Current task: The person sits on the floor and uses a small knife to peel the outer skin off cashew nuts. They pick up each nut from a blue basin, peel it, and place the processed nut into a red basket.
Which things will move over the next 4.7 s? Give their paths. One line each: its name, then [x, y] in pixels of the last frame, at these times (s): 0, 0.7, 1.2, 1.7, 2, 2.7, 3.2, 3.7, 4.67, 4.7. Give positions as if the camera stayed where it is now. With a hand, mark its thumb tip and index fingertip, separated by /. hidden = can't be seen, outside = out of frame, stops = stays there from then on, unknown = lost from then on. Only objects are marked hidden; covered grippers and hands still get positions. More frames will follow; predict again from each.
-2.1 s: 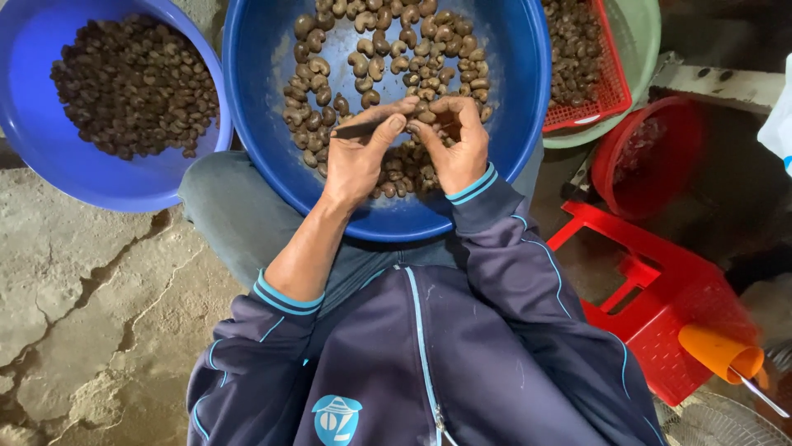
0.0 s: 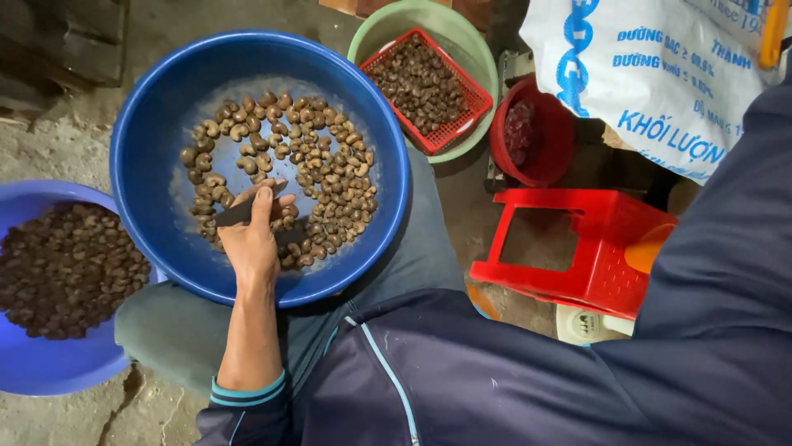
left hand: [261, 189]/[271, 181] [261, 189]/[270, 182] [262, 192]/[268, 182] [261, 190]/[268, 180] [263, 189]/[270, 179] [264, 186]/[265, 178] [251, 189]/[252, 179] [253, 192]/[257, 182] stops

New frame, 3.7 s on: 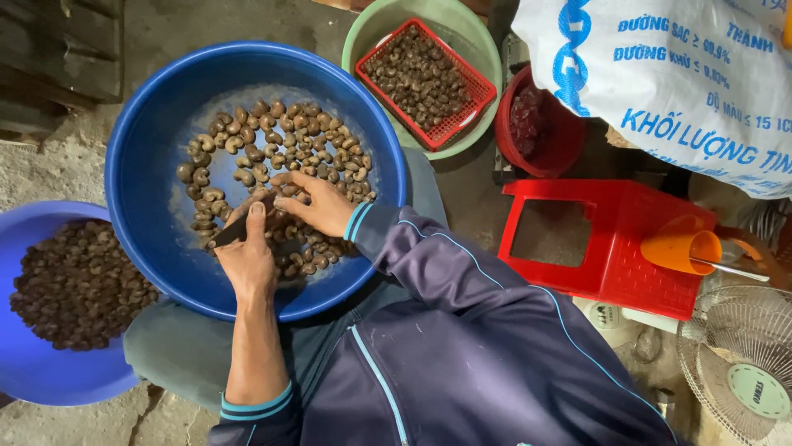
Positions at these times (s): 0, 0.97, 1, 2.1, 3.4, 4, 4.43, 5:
left hand: [251, 205]/[256, 194] [254, 208]/[258, 197] [252, 208]/[258, 197] [256, 211]/[261, 201] stops
right hand: [280, 201]/[273, 182] [281, 203]/[268, 184] [282, 203]/[268, 184] [286, 204]/[277, 188] [289, 208]/[286, 194] [290, 207]/[283, 193] [287, 205]/[286, 196] [286, 207]/[287, 198]

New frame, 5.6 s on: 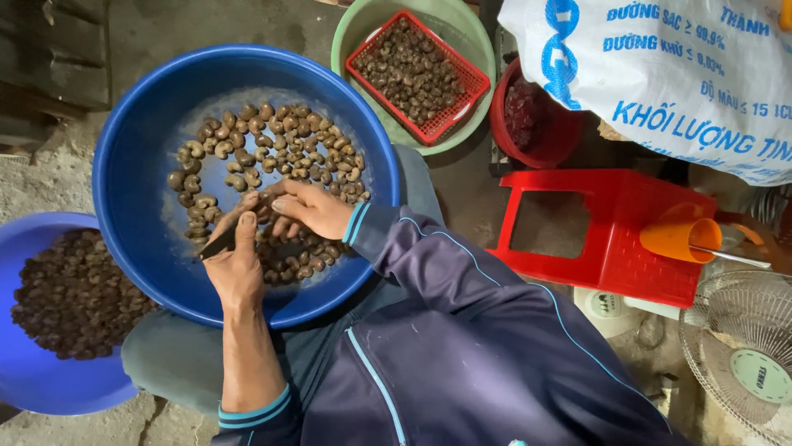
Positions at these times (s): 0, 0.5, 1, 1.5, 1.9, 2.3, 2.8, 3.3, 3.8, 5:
small dark knife: [228, 237] [220, 236] [225, 222] [221, 219] [238, 212] [252, 215] [255, 210] [253, 210] [248, 213] [225, 216]
left hand: [245, 214]/[252, 199] [232, 215]/[238, 204] [237, 204]/[243, 190] [229, 196]/[234, 189] [244, 195]/[248, 185] [258, 202]/[269, 187] [262, 202]/[270, 187] [260, 198]/[266, 182] [257, 202]/[264, 185] [235, 199]/[240, 186]
right hand: [279, 202]/[263, 195] [288, 193]/[278, 185] [427, 76]/[431, 48] [278, 186]/[278, 181] [292, 186]/[292, 173] [300, 184]/[294, 173] [298, 187]/[293, 172] [296, 189]/[294, 176] [291, 191]/[290, 180] [401, 63]/[402, 38]

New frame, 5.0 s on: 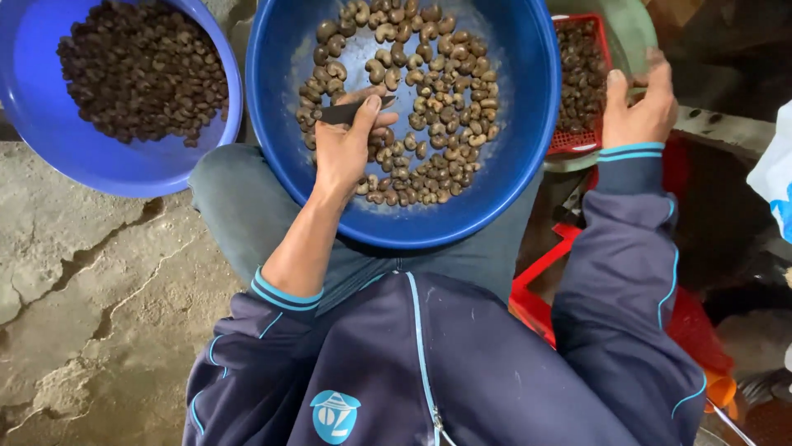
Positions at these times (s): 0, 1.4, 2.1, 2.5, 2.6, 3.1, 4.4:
small dark knife: [350, 111] [352, 128] [346, 121] [348, 116] [351, 115] [356, 114] [370, 124]
left hand: [374, 102]/[380, 91] [377, 116]/[382, 103] [374, 114]/[374, 100] [377, 108]/[379, 96] [378, 107]/[381, 97] [382, 109]/[385, 100] [393, 121]/[402, 111]
right hand: [614, 77]/[639, 54] [406, 119]/[398, 106] [647, 109]/[687, 99] [504, 103]/[509, 82] [461, 114]/[466, 93] [448, 117]/[449, 102] [426, 126]/[426, 110]

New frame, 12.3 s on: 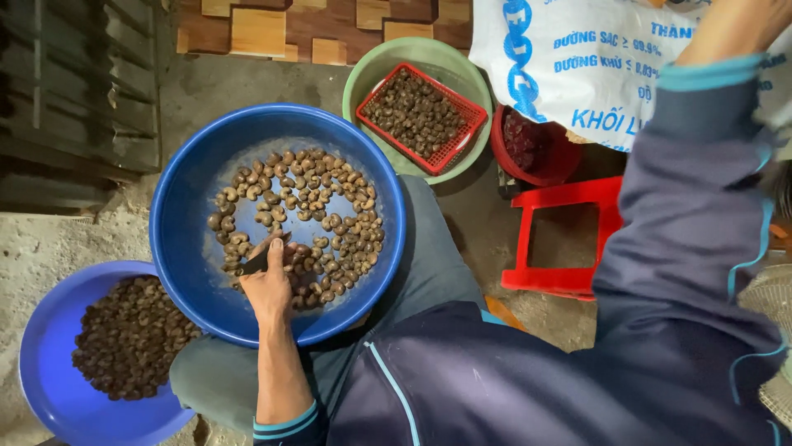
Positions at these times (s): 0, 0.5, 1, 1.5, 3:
small dark knife: [261, 258] [247, 261] [251, 264] [239, 262] [245, 259]
left hand: [276, 244]/[278, 236] [263, 240]/[261, 239] [264, 243]/[267, 237] [250, 241]/[253, 234] [259, 237]/[262, 229]
right hand: outside [304, 205]/[298, 194] [326, 249]/[322, 244] [278, 235]/[272, 226] [280, 229]/[273, 223]

